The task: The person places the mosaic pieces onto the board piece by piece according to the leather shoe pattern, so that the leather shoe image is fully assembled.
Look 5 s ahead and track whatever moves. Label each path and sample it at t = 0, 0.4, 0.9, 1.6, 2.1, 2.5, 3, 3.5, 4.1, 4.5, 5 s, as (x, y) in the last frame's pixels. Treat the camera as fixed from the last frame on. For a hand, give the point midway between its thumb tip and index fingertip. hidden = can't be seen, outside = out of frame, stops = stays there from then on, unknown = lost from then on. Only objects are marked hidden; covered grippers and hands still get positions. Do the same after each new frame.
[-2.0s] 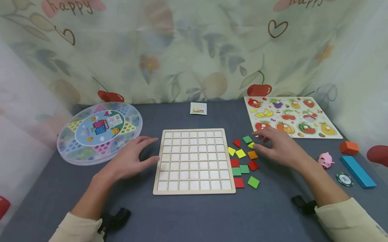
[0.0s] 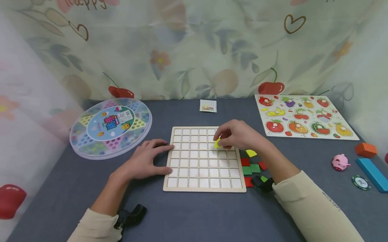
yellow curved mosaic tile: (218, 144) (200, 146) (185, 153) stops
right hand: (216, 143) (201, 145) (186, 150) (186, 153) (186, 153) (189, 152) (213, 151) (238, 145) (259, 145) (262, 144) (264, 145)

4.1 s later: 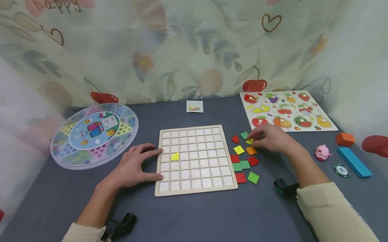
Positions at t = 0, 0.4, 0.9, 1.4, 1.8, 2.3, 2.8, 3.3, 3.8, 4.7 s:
yellow curved mosaic tile: (250, 141) (251, 140) (253, 141) (248, 137) (238, 137) (215, 143) (196, 152) (192, 155) stops
right hand: (246, 142) (249, 141) (250, 142) (245, 136) (233, 134) (213, 141) (195, 149) (192, 152) (192, 154) (214, 142)

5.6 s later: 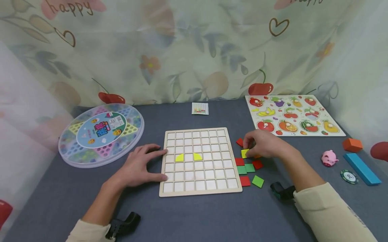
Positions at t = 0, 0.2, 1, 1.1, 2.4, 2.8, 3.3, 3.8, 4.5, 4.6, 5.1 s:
yellow square mosaic tile: (245, 153) (244, 149) (208, 152) (201, 158) (189, 166) stops
orange square mosaic tile: (256, 154) (256, 154) (256, 154) (256, 154) (256, 154) (256, 154) (256, 154) (256, 154) (250, 151) (246, 150) (221, 147)
right hand: (243, 151) (241, 147) (208, 150) (202, 154) (193, 159) (208, 153) (231, 149) (246, 151) (246, 148) (243, 146) (217, 143)

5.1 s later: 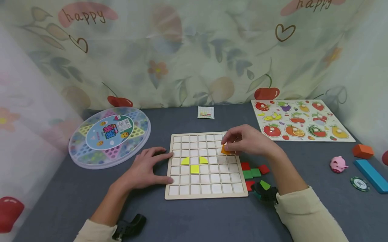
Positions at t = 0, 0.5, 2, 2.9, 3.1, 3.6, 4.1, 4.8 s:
orange square mosaic tile: (227, 150) (198, 155) (185, 169) stops
green square mosaic tile: (256, 172) (256, 172) (256, 172) (256, 172) (256, 172) (256, 171) (249, 162) (208, 165)
right hand: (223, 146) (197, 152) (192, 161) (239, 164) (247, 166) (252, 171) (244, 159) (207, 161)

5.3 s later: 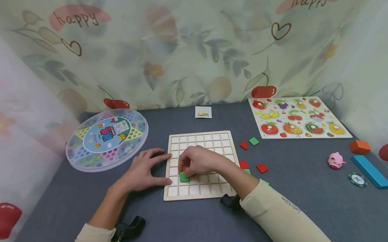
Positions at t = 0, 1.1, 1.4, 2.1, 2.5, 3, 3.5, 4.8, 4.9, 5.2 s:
red square mosaic tile: (249, 184) (249, 184) (249, 184) (249, 184) (250, 183) (236, 171) (209, 173) (193, 179) stops
right hand: (185, 173) (189, 173) (207, 171) (244, 182) (246, 182) (233, 169) (209, 169) (193, 176) (194, 176) (202, 173)

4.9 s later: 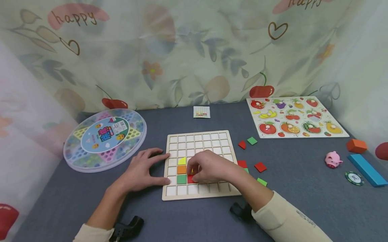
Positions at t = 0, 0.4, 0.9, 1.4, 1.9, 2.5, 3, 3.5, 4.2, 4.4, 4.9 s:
red square mosaic tile: (243, 164) (243, 164) (243, 164) (243, 164) (242, 163) (231, 157) (208, 170) (202, 177) stops
right hand: (192, 176) (200, 172) (226, 166) (238, 164) (240, 162) (228, 155) (207, 167) (201, 172) (203, 173) (209, 171) (231, 173)

